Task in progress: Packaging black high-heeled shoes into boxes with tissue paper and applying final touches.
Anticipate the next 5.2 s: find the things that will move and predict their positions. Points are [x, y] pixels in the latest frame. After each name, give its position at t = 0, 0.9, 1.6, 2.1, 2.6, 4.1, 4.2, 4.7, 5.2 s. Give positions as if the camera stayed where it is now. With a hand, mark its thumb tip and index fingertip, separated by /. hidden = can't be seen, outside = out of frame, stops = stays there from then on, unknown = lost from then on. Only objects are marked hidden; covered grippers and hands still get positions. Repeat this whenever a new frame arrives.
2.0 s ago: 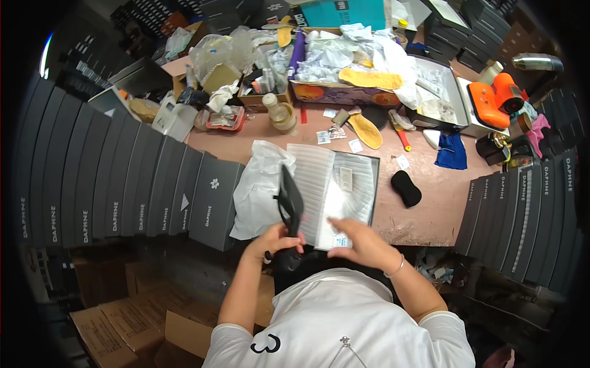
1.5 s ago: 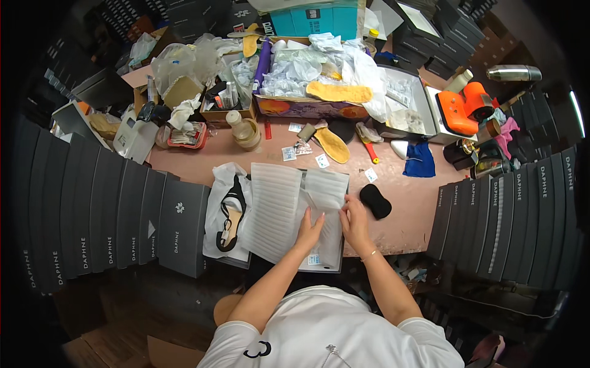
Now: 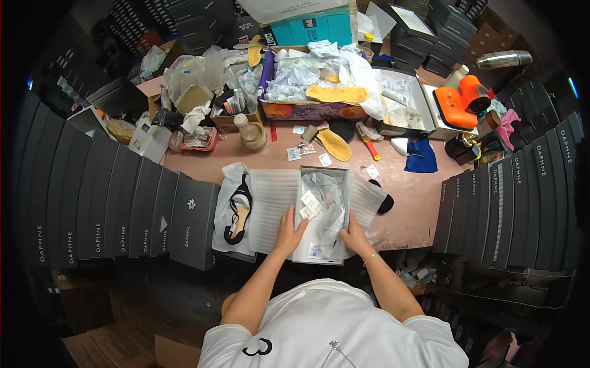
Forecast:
black slingback high-heeled shoe: hidden hidden [299, 212] [316, 214] hidden [297, 244] stops
white tissue shoe bag: [326, 210] [310, 202] [288, 205] [292, 203] [302, 200] [320, 201] stops
open shoebox with white interior: [322, 214] [308, 207] stops
left hand: [307, 222]/[296, 208] [304, 228]/[301, 211] [292, 209]/[292, 200] [243, 174]/[255, 170] [258, 160]/[291, 165] [272, 232]/[301, 232] [271, 233]/[300, 234] [268, 236]/[299, 234] [266, 238]/[285, 231]
right hand: [341, 228]/[350, 210] [310, 198]/[303, 176] [319, 238]/[320, 219] [340, 243]/[348, 206] [354, 196]/[337, 193] [297, 238]/[287, 221] [298, 238]/[286, 219] [299, 248]/[289, 216] [287, 261]/[283, 217]

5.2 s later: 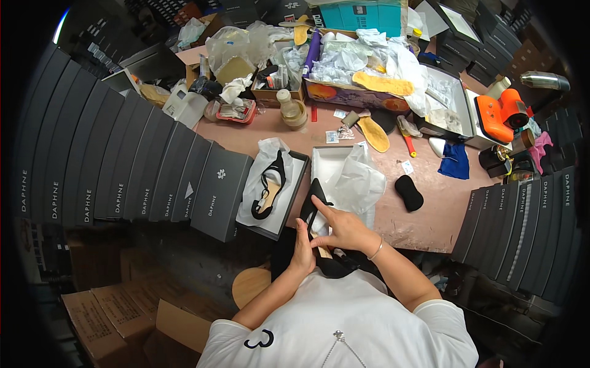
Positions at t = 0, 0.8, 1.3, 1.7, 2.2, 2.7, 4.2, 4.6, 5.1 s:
black slingback high-heeled shoe: [320, 230] [310, 225] [299, 216] [302, 236] [306, 244] [311, 244] [308, 228] [321, 242] [328, 243]
white foam toe insert: hidden hidden [335, 183] [335, 183] [335, 183] [335, 183] [336, 184] [325, 192] [338, 193]
left hand: [294, 218]/[313, 214] [285, 209]/[313, 213] [278, 209]/[299, 201] [278, 194]/[295, 195] [290, 199]/[297, 201] [299, 200]/[305, 205] [312, 228]/[310, 222] [322, 235]/[316, 220] [324, 233]/[319, 218]
right hand: [312, 244]/[315, 199] [308, 215]/[311, 212] [301, 219]/[301, 207] [288, 231]/[296, 229] [290, 253]/[295, 242] [298, 250]/[303, 241] [342, 191]/[338, 184] [325, 195]/[322, 186] [336, 197]/[333, 189]

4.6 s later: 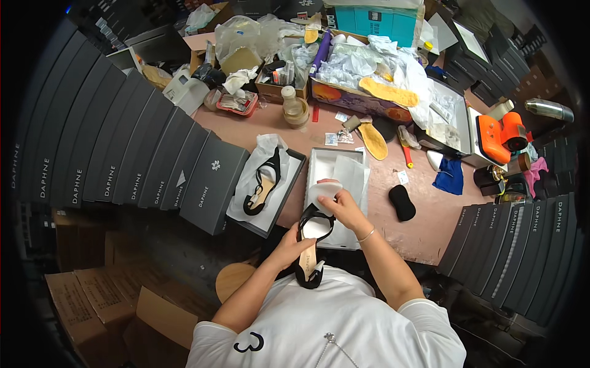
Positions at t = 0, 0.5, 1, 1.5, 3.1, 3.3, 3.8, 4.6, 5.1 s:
black slingback high-heeled shoe: [312, 243] [319, 244] [314, 247] [315, 244] [324, 216] [321, 213] [300, 209] [321, 215] [240, 211]
white foam toe insert: [324, 193] [337, 196] [327, 196] [325, 194] hidden hidden hidden hidden hidden
left hand: [314, 236]/[309, 220] [316, 234]/[312, 218] [326, 236]/[311, 209] [314, 228]/[322, 226] [310, 216]/[326, 202] [306, 212]/[323, 195] [303, 199]/[326, 197] [322, 215]/[349, 211] [240, 212]/[259, 209]
right hand: [321, 196]/[319, 187] [333, 199]/[330, 191] [323, 199]/[320, 193] [321, 204]/[322, 193] [325, 219]/[351, 166] [337, 249]/[359, 193] [320, 258]/[322, 240] [319, 271]/[320, 258] [301, 218]/[297, 211]

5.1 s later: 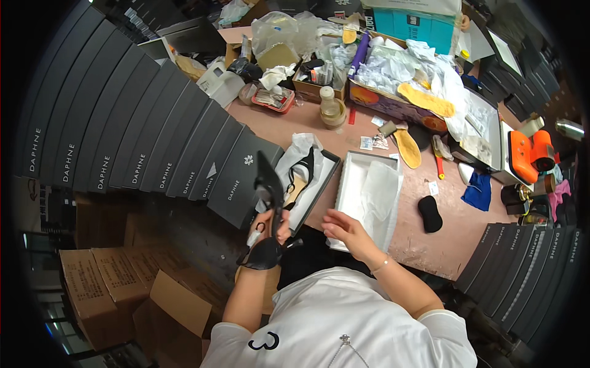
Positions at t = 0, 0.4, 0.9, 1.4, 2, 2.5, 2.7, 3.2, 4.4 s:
black slingback high-heeled shoe: [299, 178] [298, 185] [374, 209] [385, 232] [394, 233] [398, 234] [418, 224] [411, 223] [411, 223]
black slingback high-heeled shoe: [270, 210] [264, 212] [308, 214] [337, 228] [341, 229] [349, 227] [346, 228] [339, 203] [424, 231]
white tissue shoe bag: [299, 161] [299, 161] [336, 190] [377, 191] [377, 191] [377, 191] [377, 191] [377, 191] [406, 164]
left hand: [271, 211]/[289, 210] [261, 216]/[267, 211] [311, 216]/[334, 208] [343, 228]/[365, 222] [345, 233]/[366, 224] [352, 235]/[373, 229] [352, 234]/[375, 230] [340, 212]/[338, 204] [347, 150]/[341, 146]
right hand: [331, 222]/[327, 214] [299, 192]/[304, 191] [390, 230]/[359, 216] [400, 254]/[368, 226] [405, 254]/[373, 228] [394, 248]/[373, 228] [409, 237]/[405, 221] [350, 281]/[359, 235] [445, 271]/[428, 239]

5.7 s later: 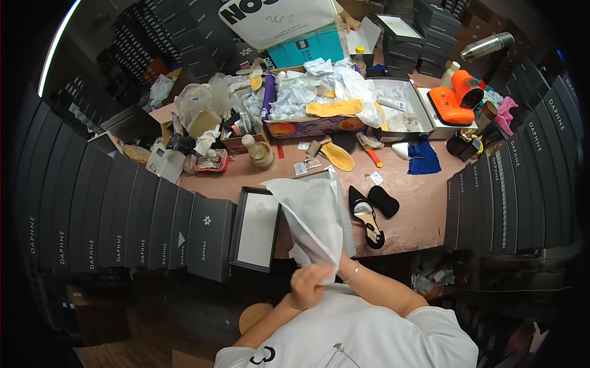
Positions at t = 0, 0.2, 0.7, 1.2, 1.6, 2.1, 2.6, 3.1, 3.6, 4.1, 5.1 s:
black slingback high-heeled shoe: [365, 216] [365, 216] [365, 216] [365, 216] [365, 216] [365, 213] [379, 241] [341, 237] [348, 259] [350, 261] [335, 232]
black slingback high-heeled shoe: [313, 225] [315, 221] [259, 222] [374, 234] [325, 204] hidden hidden hidden hidden hidden hidden
white tissue shoe bag: [312, 224] [312, 222] [261, 221] [375, 227] [324, 201] [324, 236] [324, 236] [324, 236] [324, 236] [324, 236] hidden
white tissue shoe bag: [321, 212] [321, 212] [321, 212] [321, 212] [273, 169] [301, 186] [309, 185] [299, 197] [332, 202] [331, 202] [316, 203]
left hand: [318, 272]/[324, 265] [327, 289]/[334, 281] [248, 236]/[253, 227] [340, 221]/[333, 202] [247, 158]/[250, 156] [298, 223]/[290, 222] [292, 207]/[296, 196] [312, 228]/[314, 223] [308, 215]/[304, 215] [350, 268]/[327, 229] [278, 241]/[279, 231]
right hand: [313, 237]/[312, 217] [304, 227]/[298, 210] [299, 241]/[298, 219] [383, 241]/[383, 226] [318, 233]/[319, 226] [367, 250]/[370, 226] [414, 272]/[396, 250] [365, 248]/[352, 229] [392, 257]/[363, 256] [391, 256]/[362, 256] [392, 239]/[361, 234]

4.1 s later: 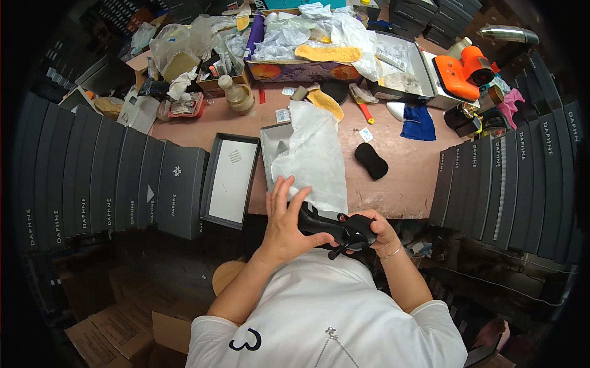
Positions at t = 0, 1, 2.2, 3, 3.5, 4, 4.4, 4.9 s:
black slingback high-heeled shoe: [329, 226] [315, 190] [282, 137] [299, 156] [301, 176] [301, 173] [284, 165] [286, 158]
white tissue shoe bag: [312, 156] [295, 156] stops
small crumpled cleaning rag: [362, 94] [362, 94] [355, 87] [323, 193] [312, 203] [295, 174] [331, 162] [297, 179]
left hand: [329, 234]/[305, 187] [249, 198]/[252, 186] [255, 159]/[294, 161] [280, 179]/[318, 191] [285, 193]/[315, 195] [283, 189]/[313, 191] [264, 183]/[300, 187] [272, 179]/[299, 177]
right hand: [376, 226]/[342, 221] [377, 206]/[343, 196] [351, 94]/[351, 87] [331, 206]/[328, 197] [317, 208]/[312, 202] [309, 186]/[307, 181] [340, 151]/[335, 154] [313, 192]/[307, 180]

